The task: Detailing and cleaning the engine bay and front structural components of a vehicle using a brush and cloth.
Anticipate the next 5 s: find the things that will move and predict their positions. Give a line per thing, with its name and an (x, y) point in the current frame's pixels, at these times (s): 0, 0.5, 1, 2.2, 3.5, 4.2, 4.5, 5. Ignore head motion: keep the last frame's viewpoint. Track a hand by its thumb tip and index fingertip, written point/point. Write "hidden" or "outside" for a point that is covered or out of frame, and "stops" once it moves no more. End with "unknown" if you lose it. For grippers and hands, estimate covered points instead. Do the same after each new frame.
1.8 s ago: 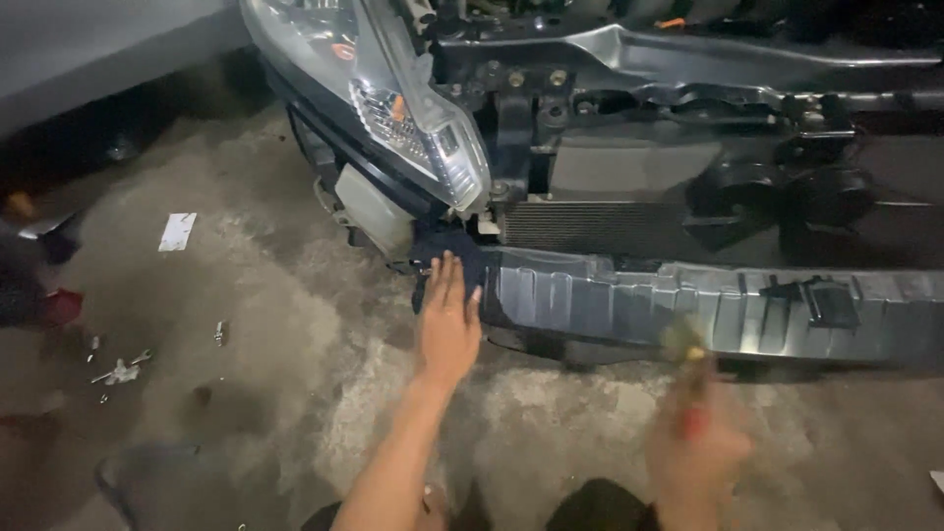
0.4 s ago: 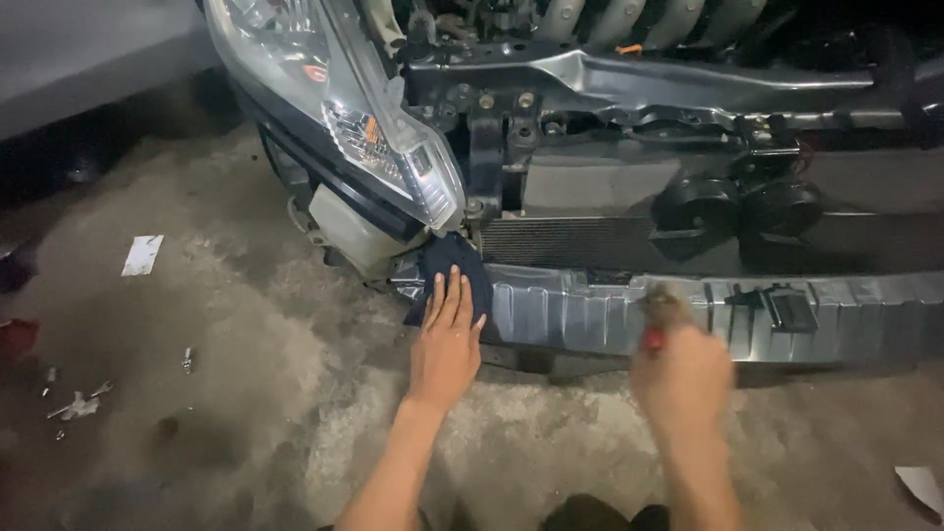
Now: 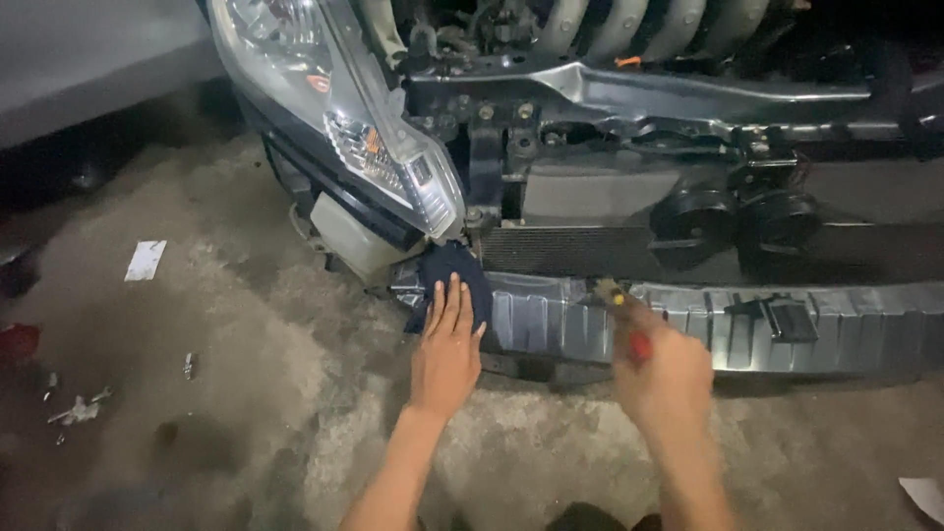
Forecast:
dark blue cloth: (450, 283) (451, 284) (452, 284) (452, 284) (450, 285) (453, 285) (452, 285) (481, 287)
yellow paintbrush with red tip: (622, 314) (553, 342) (557, 335) (583, 338) (547, 318) (550, 323) (561, 310) (613, 358)
left hand: (481, 330)/(465, 287) (482, 329)/(466, 287) (483, 327)/(466, 285) (482, 327)/(466, 284) (467, 360)/(464, 285) (478, 333)/(465, 285) (480, 324)/(465, 284) (506, 334)/(498, 290)
right hand: (619, 349)/(628, 325) (556, 364)/(540, 348) (572, 391)/(583, 386) (591, 390)/(575, 363) (564, 353)/(537, 325) (547, 372)/(557, 360) (568, 349)/(557, 327) (594, 382)/(612, 378)

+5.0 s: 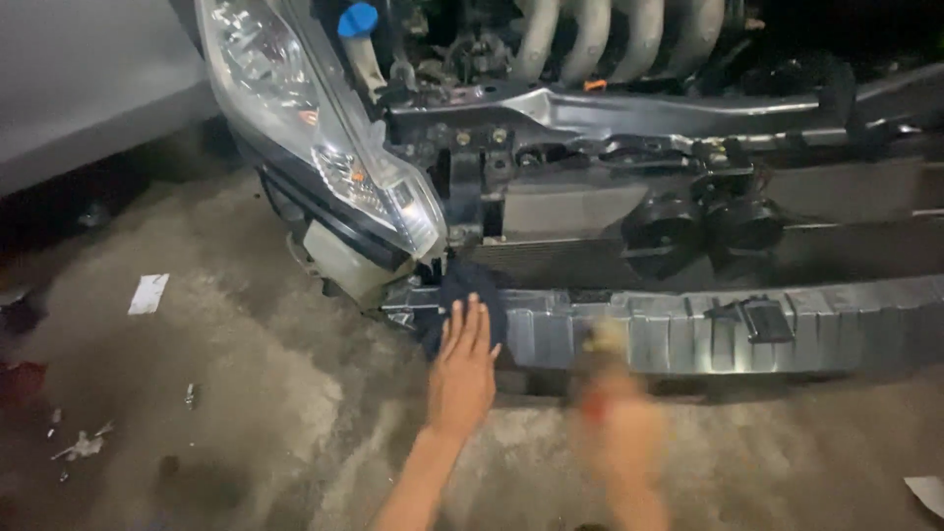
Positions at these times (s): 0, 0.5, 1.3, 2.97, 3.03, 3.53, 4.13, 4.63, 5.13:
dark blue cloth: (466, 305) (487, 308) (523, 349) (661, 321) (661, 321) (667, 320) (697, 329) (727, 326) (732, 321)
yellow paintbrush with red tip: (597, 369) (549, 400) (728, 420) (697, 453) (738, 449) (791, 405) (926, 324) (935, 280) outside
left hand: (493, 350)/(482, 308) (507, 363)/(505, 316) (526, 399)/(548, 363) (666, 387)/(699, 310) (663, 386)/(697, 308) (685, 388)/(705, 313) (745, 367)/(705, 313) (784, 348)/(731, 312) (797, 352)/(731, 314)
right hand: (580, 393)/(598, 388) (549, 427)/(538, 396) (722, 413)/(721, 410) (724, 479)/(727, 450) (728, 458)/(728, 432) (788, 398)/(777, 384) (931, 308)/(918, 336) (930, 262)/(916, 276) outside

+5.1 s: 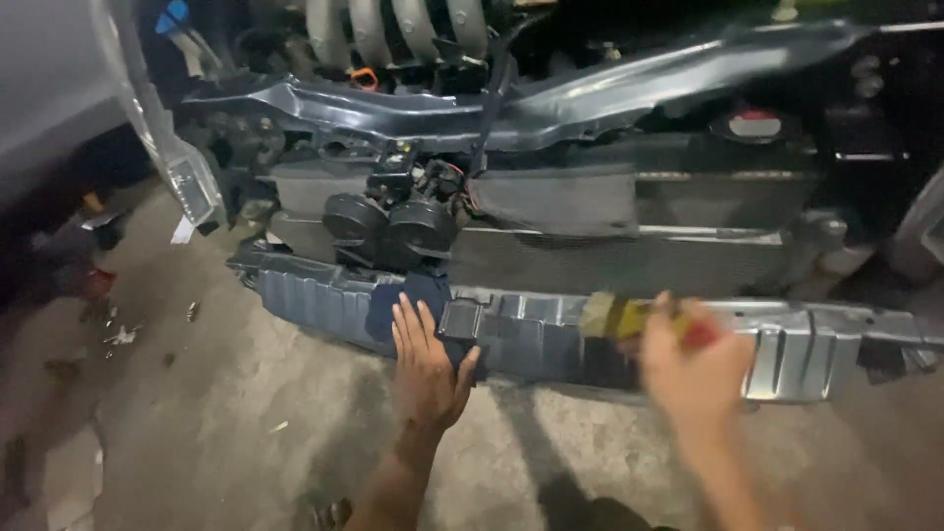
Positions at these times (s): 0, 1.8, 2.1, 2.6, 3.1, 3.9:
dark blue cloth: (413, 313) (420, 316) (524, 336) (540, 324) (571, 319) (586, 322)
yellow paintbrush with red tip: (649, 322) (657, 436) (701, 424) (749, 423) (827, 446) (859, 360)
left hand: (479, 352)/(422, 306) (447, 375)/(451, 341) (541, 370)/(554, 349) (586, 378)/(563, 323) (630, 377)/(613, 316) (627, 378)/(613, 320)
right hand: (639, 320)/(644, 327) (647, 464)/(661, 440) (715, 431)/(731, 435) (767, 425)/(763, 436) (850, 445)/(833, 452) (856, 391)/(843, 375)

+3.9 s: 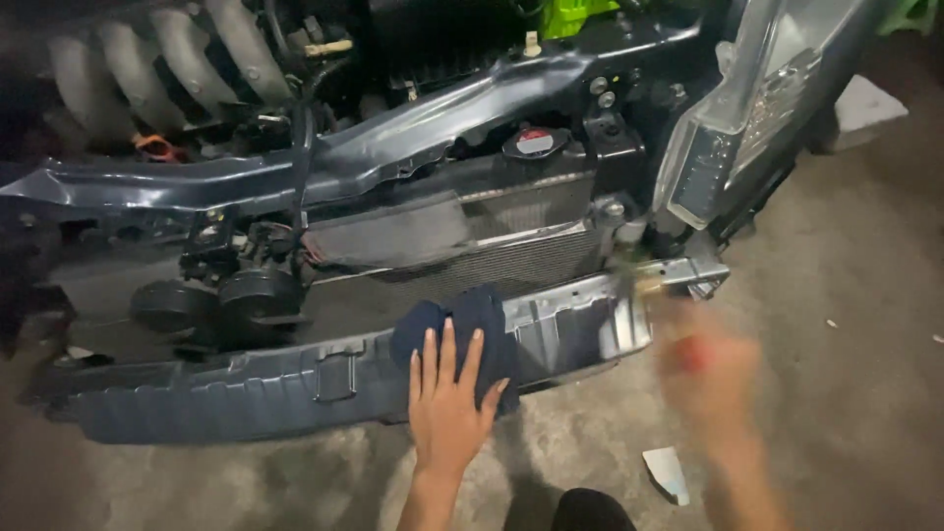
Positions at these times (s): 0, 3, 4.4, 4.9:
dark blue cloth: (457, 342) (413, 367) (660, 288) (548, 308)
yellow paintbrush with red tip: (661, 310) (611, 408) (747, 448) (767, 273)
left hand: (506, 382)/(480, 333) (450, 421)/(426, 373) (687, 341)/(682, 279) (590, 358)/(564, 307)
right hand: (665, 335)/(655, 325) (598, 431)/(602, 424) (772, 454)/(780, 460) (796, 252)/(784, 262)

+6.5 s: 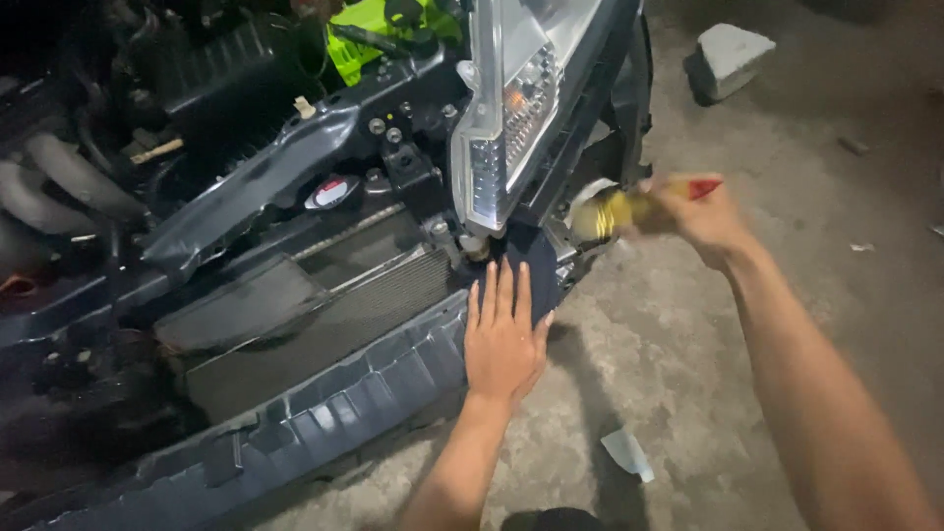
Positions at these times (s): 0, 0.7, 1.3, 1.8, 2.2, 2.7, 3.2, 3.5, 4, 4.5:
dark blue cloth: (516, 270) (543, 259) (562, 286) (437, 312) (363, 368) (355, 357) (374, 326) (396, 302) (486, 275) (502, 259)
yellow paintbrush with red tip: (643, 205) (619, 331) (670, 388) (690, 377) (461, 367) (479, 325) (432, 316) (454, 279) (600, 173) (625, 135)
left hand: (552, 310)/(525, 265) (561, 293)/(545, 250) (597, 300)/(606, 258) (447, 380)/(454, 330) (404, 386)/(371, 354) (391, 366)/(366, 342) (404, 336)/(380, 319) (408, 295)/(406, 292) (515, 263)/(493, 254) (528, 240)/(527, 255)
right hand: (644, 190)/(647, 194) (621, 330)/(616, 336) (688, 376)/(670, 378) (706, 359)/(683, 359) (459, 375)/(460, 375) (478, 318)/(490, 311) (432, 310)/(430, 328) (432, 262)/(448, 271) (576, 169)/(581, 180) (612, 123)/(607, 144)

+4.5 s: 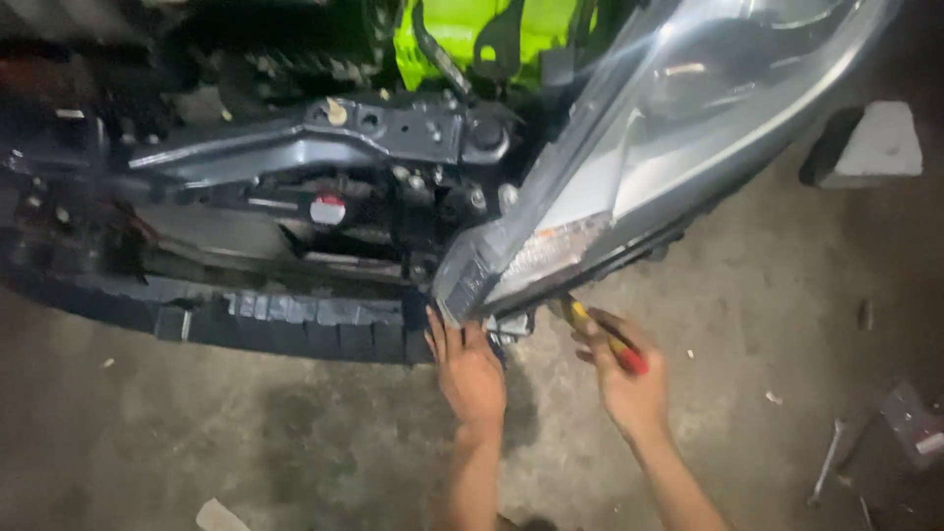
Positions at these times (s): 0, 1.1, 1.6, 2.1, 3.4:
dark blue cloth: (450, 327) (480, 337) (476, 342) (475, 345) (475, 350)
yellow paintbrush with red tip: (596, 333) (579, 317) (590, 322) (611, 342) (597, 373)
left hand: (477, 331)/(474, 330) (506, 344)/(496, 314) (504, 344)/(496, 321) stops
right hand: (590, 324)/(585, 317) (597, 359)/(617, 316) (589, 328)/(588, 323) (634, 351)/(615, 346) (608, 383)/(598, 375)

